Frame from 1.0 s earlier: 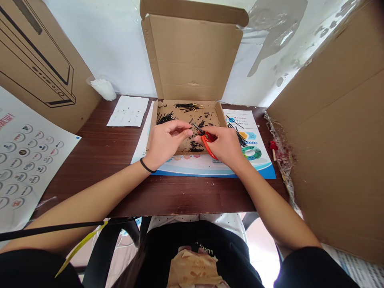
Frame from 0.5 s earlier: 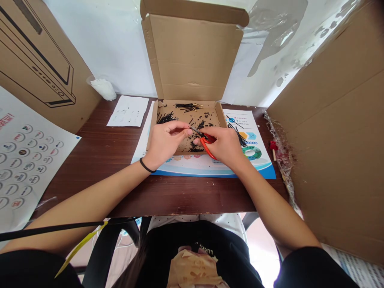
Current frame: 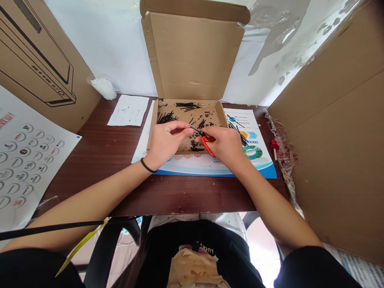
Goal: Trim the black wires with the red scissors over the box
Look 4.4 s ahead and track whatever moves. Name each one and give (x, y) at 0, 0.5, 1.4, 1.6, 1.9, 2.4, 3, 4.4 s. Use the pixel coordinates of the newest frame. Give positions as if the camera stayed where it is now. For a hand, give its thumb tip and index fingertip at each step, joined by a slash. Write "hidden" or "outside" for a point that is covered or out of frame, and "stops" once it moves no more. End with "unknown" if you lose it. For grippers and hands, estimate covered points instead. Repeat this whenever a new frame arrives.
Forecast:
left hand: (195, 130)/(192, 129) (195, 129)/(192, 128) (190, 118)/(190, 123) (187, 117)/(190, 121) (188, 117)/(190, 121) (191, 120)/(190, 123) (194, 125)/(189, 123) (196, 129)/(191, 127)

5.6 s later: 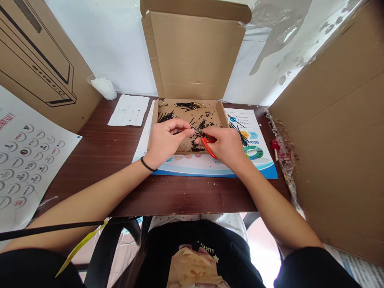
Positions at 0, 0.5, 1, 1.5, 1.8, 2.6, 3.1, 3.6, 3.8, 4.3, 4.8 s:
left hand: (195, 130)/(191, 129) (197, 130)/(192, 129) (196, 130)/(192, 128) (196, 129)/(193, 128) (196, 129)/(193, 128) (196, 126)/(194, 129) (194, 125)/(193, 130) (194, 126)/(193, 130) (194, 126)/(194, 132) (195, 126)/(192, 130) (192, 123)/(191, 120)
right hand: (195, 139)/(206, 145) (194, 137)/(206, 144) (196, 139)/(207, 145) (197, 136)/(209, 144) (195, 138)/(206, 144) (196, 137)/(202, 139) (194, 140)/(199, 140) (194, 139)/(199, 140) (195, 139)/(201, 141) (195, 136)/(204, 141) (185, 137)/(189, 129)

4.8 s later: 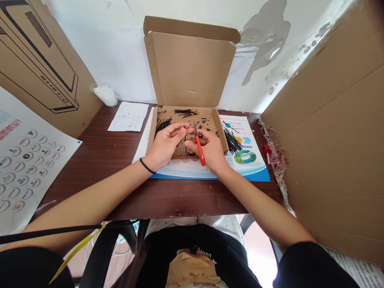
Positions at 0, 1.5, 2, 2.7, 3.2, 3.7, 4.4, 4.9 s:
red scissors: (199, 143) (205, 145) (204, 144) (203, 146) (204, 145) (204, 144) (207, 143) (205, 146)
left hand: (190, 129)/(189, 126) (193, 136)/(192, 137) (192, 136)/(191, 136) (191, 136)/(191, 135) (192, 137)/(192, 136) (190, 132)/(189, 133) (182, 124)/(180, 140) (189, 138)/(178, 145)
right hand: (183, 142)/(187, 134) (194, 143)/(199, 141) (192, 144)/(198, 144) (194, 147)/(196, 145) (198, 145)/(200, 145) (187, 147)/(191, 135) (189, 148)/(192, 135) (188, 154)/(191, 145)

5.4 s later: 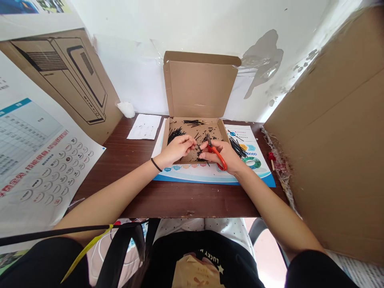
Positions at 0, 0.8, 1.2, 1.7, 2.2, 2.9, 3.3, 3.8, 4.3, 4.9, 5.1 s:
red scissors: (215, 150) (240, 140) (237, 140) (228, 141) (221, 145) (222, 144) (225, 141) (217, 145) (212, 149) stops
short black wire: hidden hidden hidden hidden (188, 130) (203, 146) (203, 153) (204, 141) (204, 142) (197, 141) (197, 141)
left hand: (194, 144)/(195, 146) (180, 146)/(191, 140) (179, 144)/(179, 138) (175, 137)/(179, 130) (180, 123)/(181, 123) (203, 142)/(199, 146) (202, 147)/(200, 149) (203, 140)/(205, 139) (205, 142)/(203, 144) (203, 141)/(197, 140) (202, 141)/(198, 141)
right hand: (199, 160)/(201, 150) (240, 140)/(238, 138) (235, 138)/(234, 138) (224, 139)/(224, 139) (208, 145)/(210, 141) (210, 137)/(215, 136) (213, 136)/(218, 133) (203, 144)/(214, 131) (198, 148)/(204, 139) (202, 148)/(205, 140) (201, 150)/(203, 142)

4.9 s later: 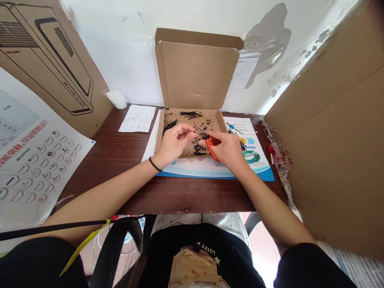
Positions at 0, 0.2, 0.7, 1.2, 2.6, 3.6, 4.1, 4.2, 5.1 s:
right hand: (198, 142)/(201, 133) (197, 144)/(199, 135) (197, 144)/(199, 137) (200, 143)/(203, 142) (203, 140)/(206, 142) (203, 141)/(205, 141) (201, 143)/(208, 147) stops

